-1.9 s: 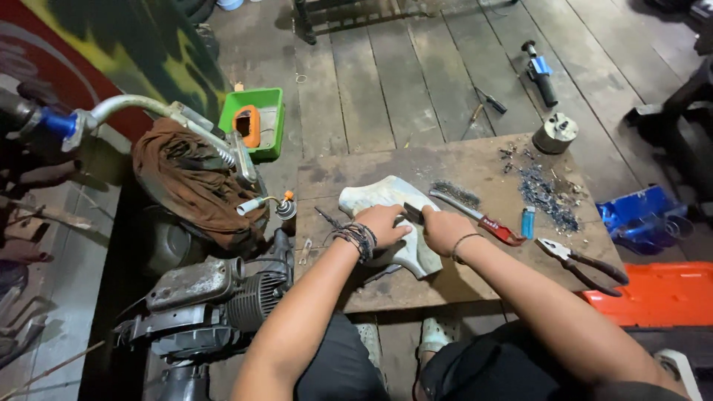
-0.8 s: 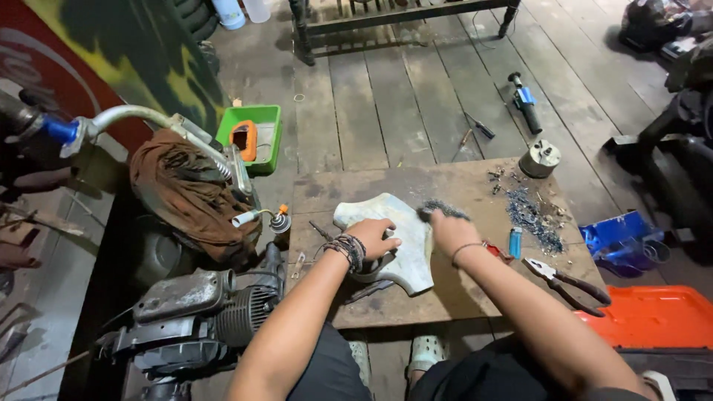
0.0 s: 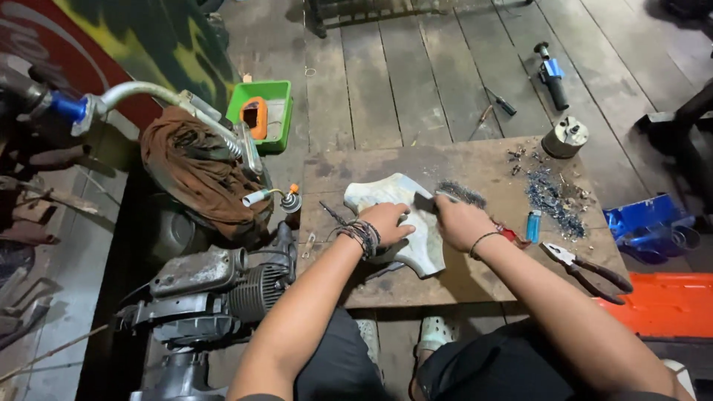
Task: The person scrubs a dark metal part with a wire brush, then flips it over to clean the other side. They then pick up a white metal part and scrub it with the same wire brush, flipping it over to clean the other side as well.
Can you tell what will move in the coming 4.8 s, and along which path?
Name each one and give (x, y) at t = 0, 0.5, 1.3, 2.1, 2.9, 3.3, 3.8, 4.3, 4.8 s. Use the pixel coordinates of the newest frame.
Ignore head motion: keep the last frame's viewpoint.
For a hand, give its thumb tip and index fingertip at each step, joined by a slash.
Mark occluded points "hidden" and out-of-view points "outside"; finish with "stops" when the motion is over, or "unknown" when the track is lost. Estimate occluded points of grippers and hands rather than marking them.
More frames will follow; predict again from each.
white metal handlebar cover: (403, 218) (407, 218) (403, 216) (367, 195) (372, 178) (381, 182) (392, 189) stops
dark metal scraper blade: (427, 204) (448, 192) (459, 190) (469, 200) (453, 228) (448, 237) (460, 244) stops
wire brush with red handle: (475, 204) (475, 204) (475, 204) (475, 204) (475, 204) (475, 204) (485, 224) (515, 175) (528, 190)
left hand: (414, 227)/(408, 213) (412, 224)/(407, 210) (390, 210)/(375, 212) (373, 179)/(346, 177) (386, 189)/(378, 176) (400, 208)/(398, 187) (410, 217)/(413, 195) (411, 216)/(414, 196) (417, 223)/(422, 204)
right hand: (440, 219)/(441, 208) (464, 206)/(465, 201) (473, 206)/(478, 199) (476, 211)/(481, 200) (457, 236)/(469, 226) (458, 233)/(465, 227) (498, 221)/(504, 223) (524, 186)/(533, 194) (500, 183)/(507, 191)

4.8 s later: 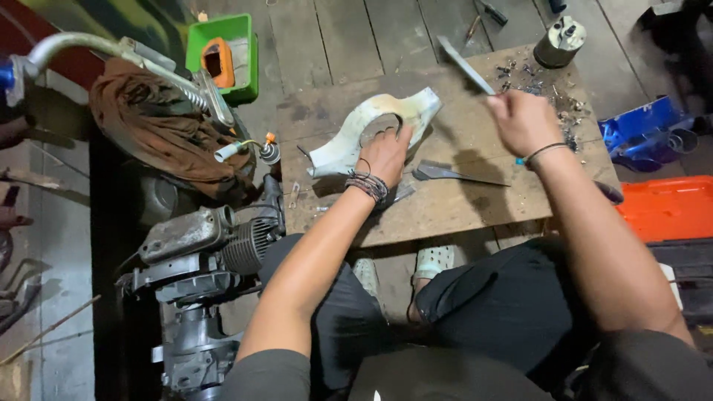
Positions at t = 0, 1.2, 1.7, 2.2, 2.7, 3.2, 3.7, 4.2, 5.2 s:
wire brush with red handle: (481, 84) (450, 104) (488, 92) (430, 101) (466, 85) (423, 98) (473, 76) (426, 104) (451, 86)
left hand: (400, 158)/(404, 136) (396, 162)/(401, 136) (396, 167)/(397, 145) (397, 162)/(401, 147) (398, 163)/(399, 147) (397, 159)/(399, 153) (396, 155)/(399, 149) (396, 162)/(398, 154) (400, 155)/(401, 157)
right hand: (485, 102)/(493, 110) (460, 120)/(461, 134) (486, 103)/(489, 118) (446, 116)/(447, 123) (474, 98)/(494, 107) (450, 108)/(448, 122) (481, 91)/(492, 107) (453, 110)/(448, 128) (468, 104)/(468, 117)

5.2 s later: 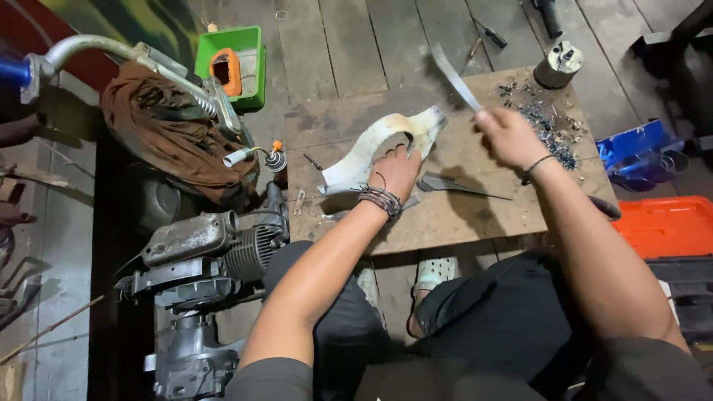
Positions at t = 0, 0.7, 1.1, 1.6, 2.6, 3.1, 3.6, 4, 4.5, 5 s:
wire brush with red handle: (468, 97) (454, 108) (447, 120) (481, 91) (481, 74) (502, 65) (494, 69) (465, 105) (455, 99) (476, 95)
left hand: (407, 165)/(409, 166) (410, 171)/(412, 168) (405, 175)/(407, 172) (405, 171)/(406, 170) (396, 179)/(404, 161) (396, 178)/(404, 161) (395, 175)/(403, 160) (404, 166)/(404, 168) (409, 164)/(408, 169) (417, 162)/(413, 169)
right hand: (475, 118)/(474, 131) (466, 125)/(465, 141) (467, 129)/(462, 149) (488, 113)/(488, 123) (492, 92)/(483, 97) (508, 82)/(507, 89) (505, 94)/(500, 80) (473, 121)/(477, 116) (475, 126)/(456, 102) (494, 117)/(475, 98)

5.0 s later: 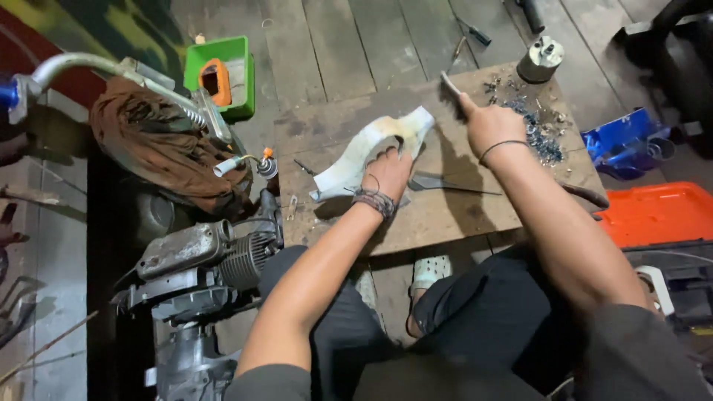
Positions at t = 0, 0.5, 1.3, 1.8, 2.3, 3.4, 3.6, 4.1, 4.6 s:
wire brush with red handle: (458, 94) (431, 106) (430, 103) (439, 97) (423, 107) (455, 88) (443, 94) (451, 94) (437, 95)
right hand: (477, 114)/(458, 96) (459, 134)/(432, 111) (447, 137)/(432, 103) (452, 137)/(443, 104) (440, 144)/(425, 117) (470, 123)/(456, 97) (462, 133)/(446, 103) (466, 126)/(450, 98) (452, 129)/(432, 99)

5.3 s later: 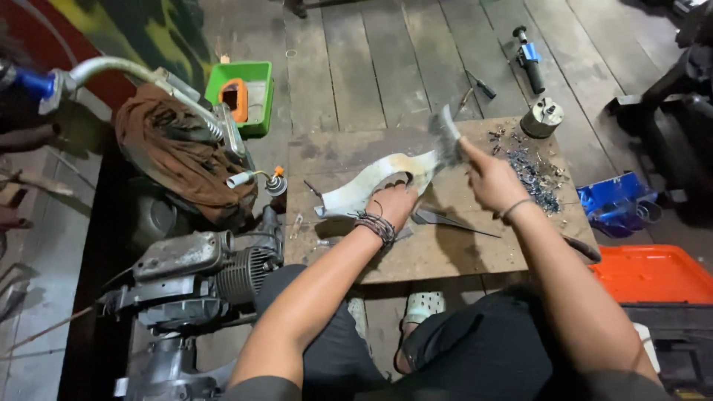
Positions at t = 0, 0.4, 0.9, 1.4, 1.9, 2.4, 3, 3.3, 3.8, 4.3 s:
wire brush with red handle: (456, 135) (441, 142) (482, 125) (439, 143) (474, 130) (428, 141) (465, 117) (477, 117) (434, 147) (465, 130)
right hand: (469, 175)/(456, 142) (457, 178)/(441, 145) (491, 159)/(480, 131) (459, 174)/(441, 144) (483, 165)/(471, 137) (445, 179)/(428, 147) (480, 157)/(467, 118) (489, 153)/(475, 125) (449, 182)/(434, 153) (479, 164)/(468, 137)

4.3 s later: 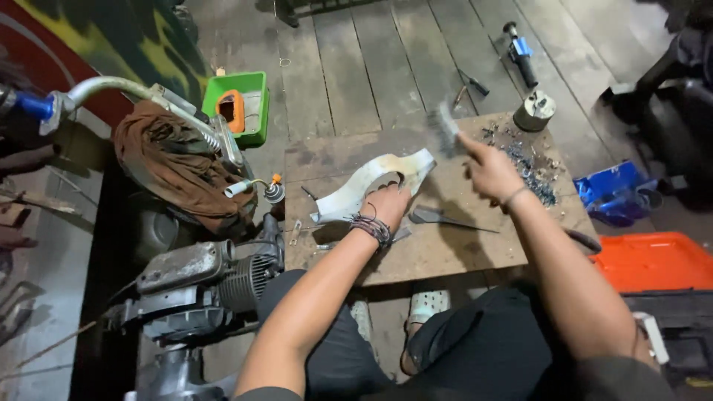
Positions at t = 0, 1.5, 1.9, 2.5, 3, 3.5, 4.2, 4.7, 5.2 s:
wire brush with red handle: (453, 129) (421, 150) (430, 146) (430, 141) (466, 128) (423, 145) (432, 147) (457, 125) (426, 150)
right hand: (469, 163)/(457, 136) (441, 179)/(425, 155) (443, 176)/(429, 154) (451, 174)/(434, 146) (476, 156)/(467, 133) (444, 174)/(430, 148) (448, 181)/(434, 160) (468, 161)/(456, 132) (445, 182)/(430, 154)

